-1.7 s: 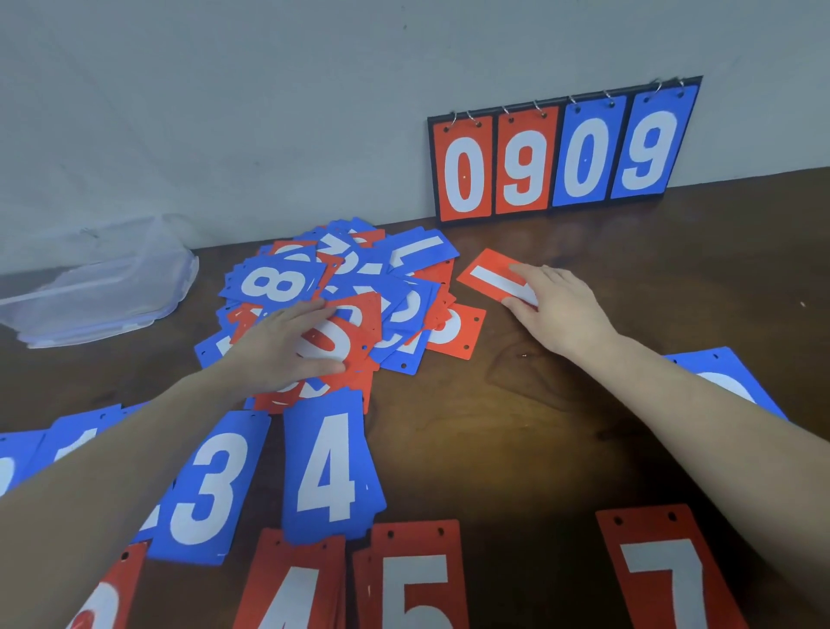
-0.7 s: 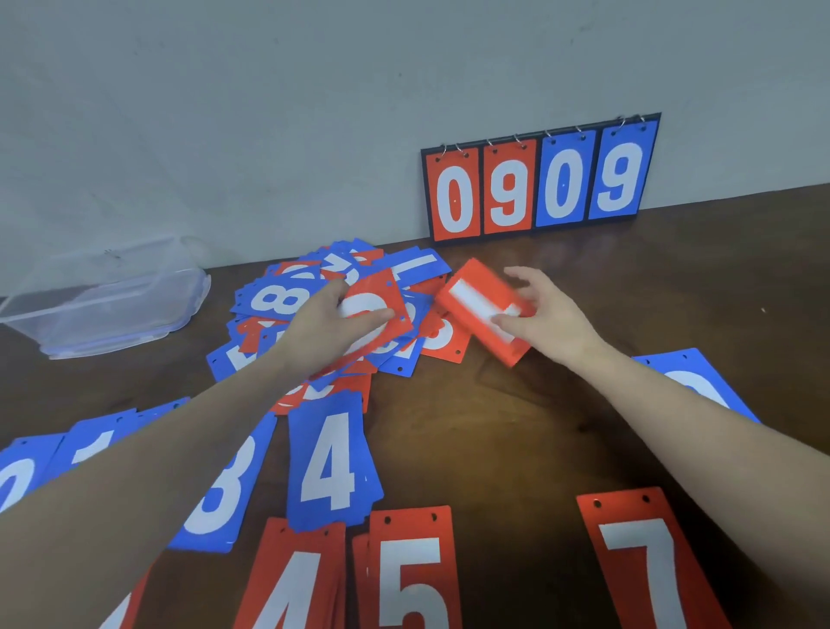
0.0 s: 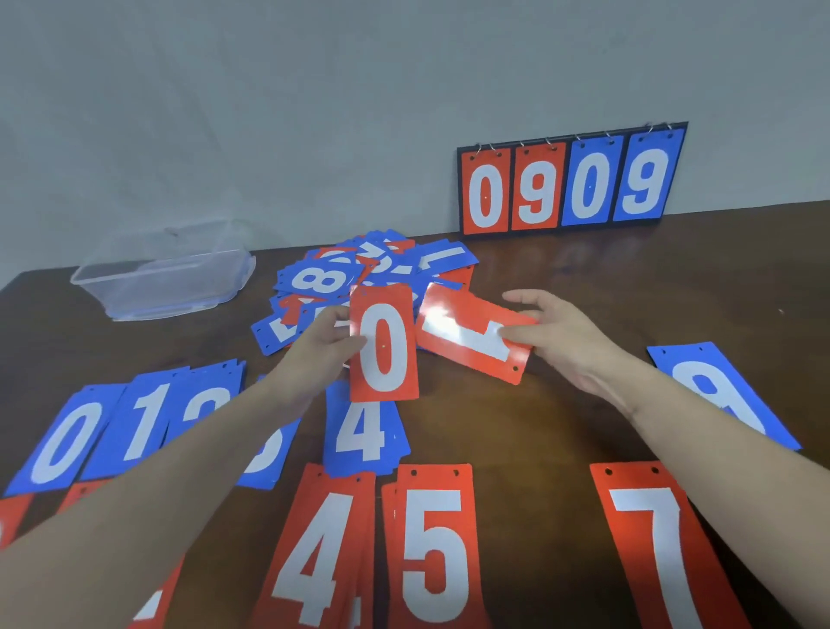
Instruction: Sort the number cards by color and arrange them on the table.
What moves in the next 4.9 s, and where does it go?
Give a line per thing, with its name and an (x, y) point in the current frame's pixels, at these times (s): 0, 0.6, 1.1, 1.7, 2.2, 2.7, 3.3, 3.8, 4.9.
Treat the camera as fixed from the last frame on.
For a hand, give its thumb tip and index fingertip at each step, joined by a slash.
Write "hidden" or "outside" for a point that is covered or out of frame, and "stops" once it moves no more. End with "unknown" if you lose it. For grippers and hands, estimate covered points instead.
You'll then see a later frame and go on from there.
red 0 card: (384, 344) (280, 397) (141, 461) outside outside (115, 509) outside outside outside
red 1 card: (473, 333) (402, 346) (343, 394) (47, 539) outside stops
left hand: (367, 333)/(364, 318) (253, 399)/(234, 338) (107, 439)/(102, 392) outside outside (74, 469)/(84, 438) outside (50, 436)/(62, 416) (320, 336)/(316, 302)
right hand: (496, 329)/(499, 302) (428, 349)/(426, 334) (360, 355)/(353, 338) (106, 481)/(101, 461) (66, 508)/(71, 464) (254, 385)/(243, 382) (169, 419)/(159, 423) (211, 387)/(201, 385) (362, 280)/(356, 272)

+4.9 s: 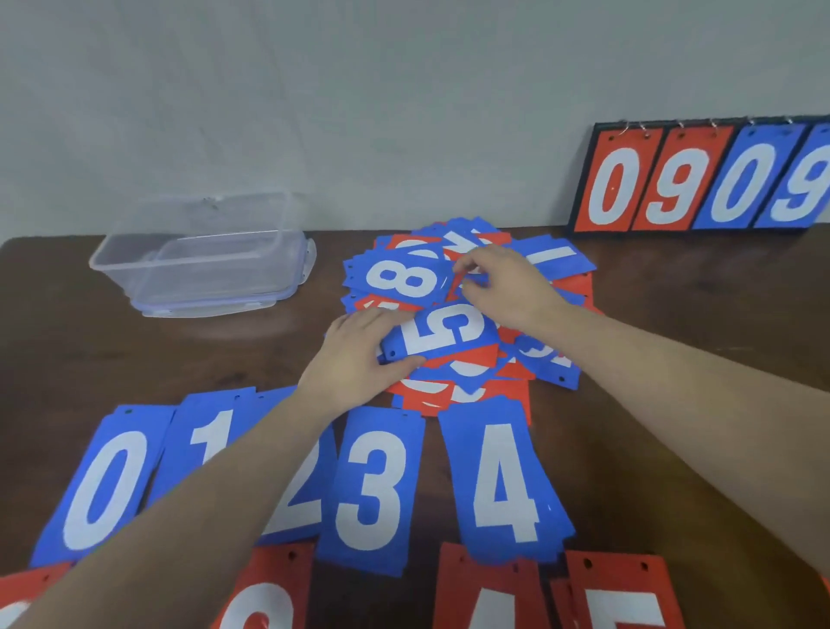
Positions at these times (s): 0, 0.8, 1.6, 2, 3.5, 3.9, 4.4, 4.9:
blue 5 card: (438, 332) (440, 335) (416, 351) (391, 399) (616, 469) stops
blue 8 card: (401, 278) (433, 240) (539, 297) (582, 376) (747, 432) (771, 442) (787, 455) (829, 460)
left hand: (420, 356)/(408, 310) (415, 357)/(413, 312) (375, 334)/(367, 317) (338, 372)/(345, 354) (590, 399)/(590, 381) (672, 416)/(682, 406) (821, 489)/(826, 466) outside
right hand: (467, 285)/(457, 274) (445, 262)/(465, 271) (541, 320)/(537, 297) (609, 375)/(592, 372) (815, 427)/(809, 416) outside outside outside

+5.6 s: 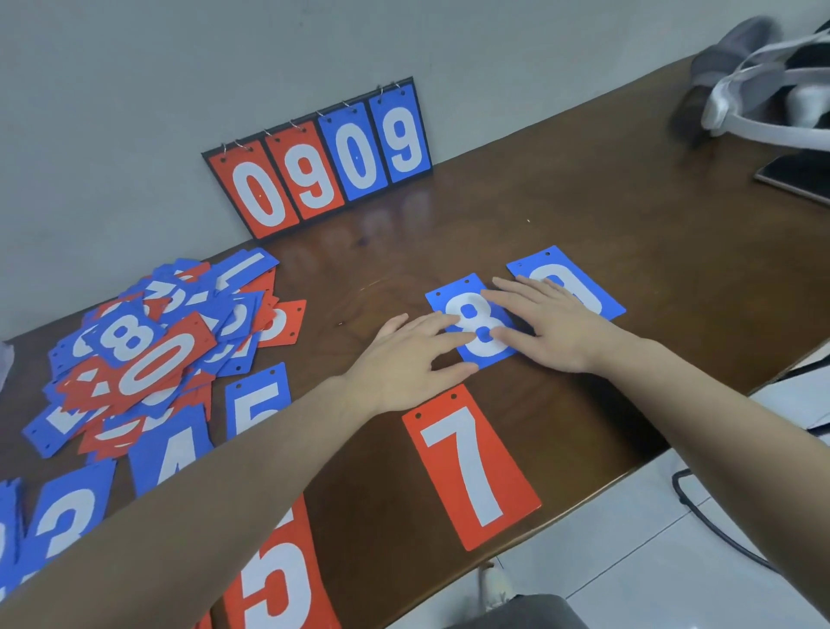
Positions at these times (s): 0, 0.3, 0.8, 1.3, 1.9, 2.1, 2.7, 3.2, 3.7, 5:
blue 8 card: (475, 323) (486, 321) (481, 319) (481, 301) stops
red 0 card: (157, 363) (157, 363) (157, 363) (160, 353) (176, 356) (183, 352) (178, 349) (119, 392) outside outside
blue 9 card: (235, 319) (235, 319) (235, 319) (235, 319) (259, 303) (266, 298) (311, 300) (272, 313) (88, 456) (122, 489)
left hand: (471, 361)/(473, 330) (483, 361)/(485, 329) (346, 340)/(350, 324) (200, 363)/(195, 340) (187, 362)/(167, 336) (195, 359)/(176, 329) (166, 333)/(143, 292) (85, 386)/(69, 363) outside outside
right hand: (496, 329)/(483, 293) (502, 313)/(495, 277) (419, 314)/(410, 286) (288, 334)/(271, 303) (274, 311)/(272, 299) (267, 305)/(278, 291) (301, 299)/(311, 276) (267, 318)/(275, 291) (95, 420)/(86, 427) (141, 434)/(103, 411)

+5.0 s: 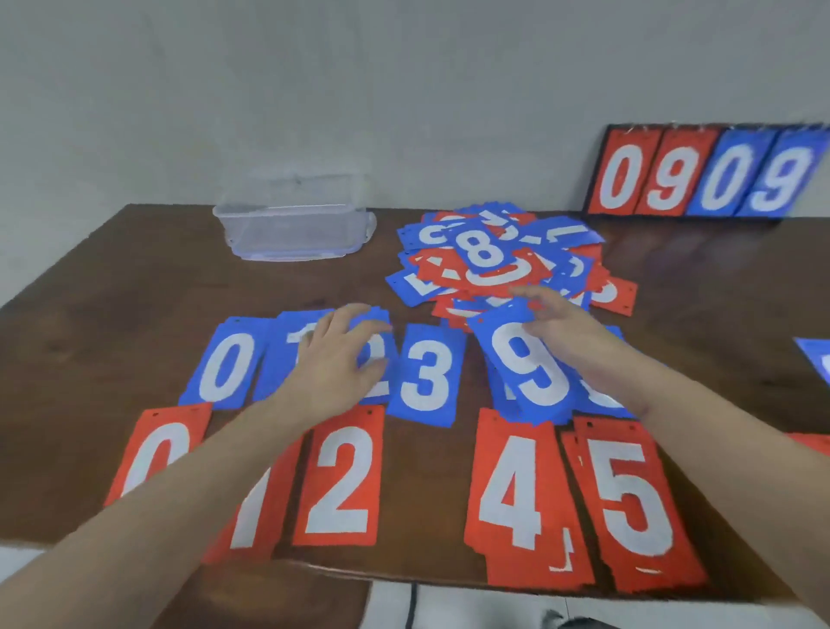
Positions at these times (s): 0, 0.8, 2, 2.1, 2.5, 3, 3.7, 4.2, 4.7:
blue 9 card: (527, 361) outside outside stops
blue 8 card: (479, 248) (479, 248) (479, 248) (479, 248) (479, 248) (467, 273) (481, 271) (487, 261) (493, 336)
red 0 card: (499, 271) (499, 271) (499, 271) (499, 271) (499, 271) (532, 288) (535, 287) (611, 275) (635, 329)
left hand: (381, 361)/(389, 328) (708, 356)/(715, 328) (507, 312)/(512, 292) (483, 301)/(489, 285) (473, 268)/(472, 251) (474, 263)/(466, 246) (493, 280)/(490, 241) (492, 279)/(484, 219) (493, 333)/(485, 290)
right hand: (528, 327)/(506, 296) outside (630, 305)/(622, 285) (596, 297)/(587, 273) (513, 280)/(509, 254) (538, 281)/(552, 274) (541, 288)/(554, 239) (644, 250)/(640, 250) (671, 301)/(662, 298)

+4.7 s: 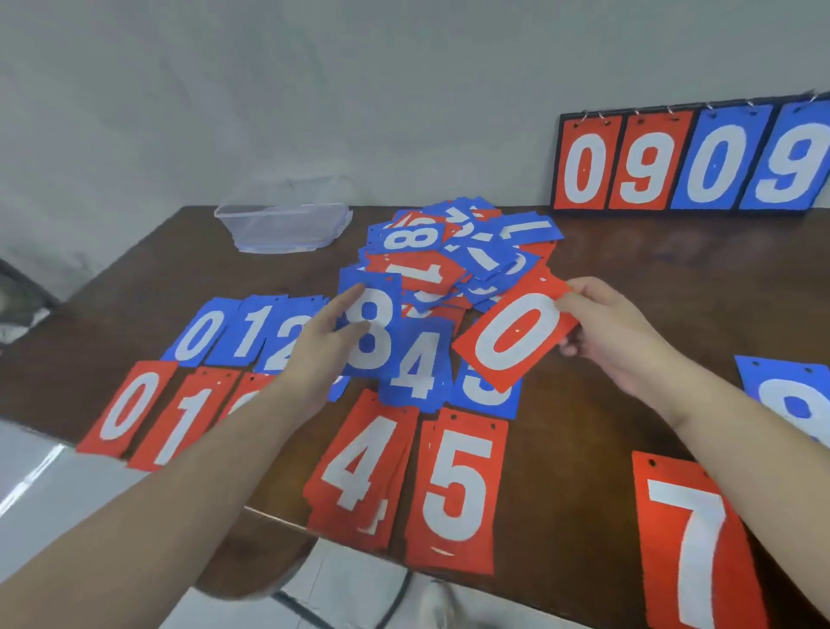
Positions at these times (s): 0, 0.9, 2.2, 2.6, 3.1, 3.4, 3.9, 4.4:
blue 8 card: (370, 326) (55, 427) (339, 373) (614, 390) (776, 420) (782, 401) stops
red 0 card: (517, 329) (191, 393) (142, 392) stops
left hand: (366, 323)/(365, 283) (44, 433)/(22, 389) (320, 342)/(314, 315) (598, 353)/(583, 327) (759, 381)/(749, 333) (694, 352)/(683, 312) (461, 299)/(452, 275) (398, 256)/(400, 239)
right hand: (556, 303)/(550, 299) (193, 357)/(197, 346) (472, 316)/(469, 308) (734, 322)/(726, 316) (816, 325)/(806, 316) (769, 321)/(761, 312) (576, 294)/(571, 286) (469, 273)/(481, 261)

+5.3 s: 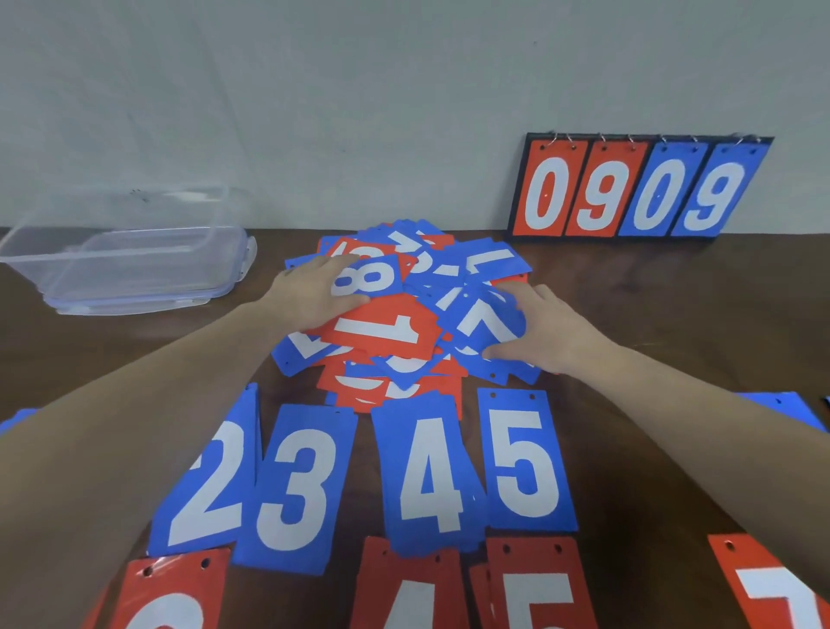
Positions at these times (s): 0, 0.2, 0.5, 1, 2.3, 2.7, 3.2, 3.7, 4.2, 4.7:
blue 8 card: (359, 278) (363, 278) (359, 279) (342, 290) (518, 433) (637, 462) (649, 499) (810, 463) (808, 470) (808, 470)
blue 7 card: (481, 319) (496, 318) (503, 323) (521, 323) (688, 408) (721, 436) (715, 459) (716, 470) stops
left hand: (367, 295)/(351, 255) (367, 296)/(348, 255) (368, 300)/(336, 277) (329, 294)/(326, 276) (483, 440)/(475, 405) (605, 445)/(589, 421) (625, 456)/(610, 422) (781, 410)/(781, 394) (737, 402)/(732, 377) (517, 387)/(525, 384)
right hand: (482, 354)/(497, 286) (493, 348)/(515, 292) (508, 332)/(526, 303) (531, 312)/(538, 294) (685, 368)/(684, 336) (724, 391)/(731, 376) (700, 402)/(688, 376) outside outside/(825, 371) (663, 369)/(660, 365)

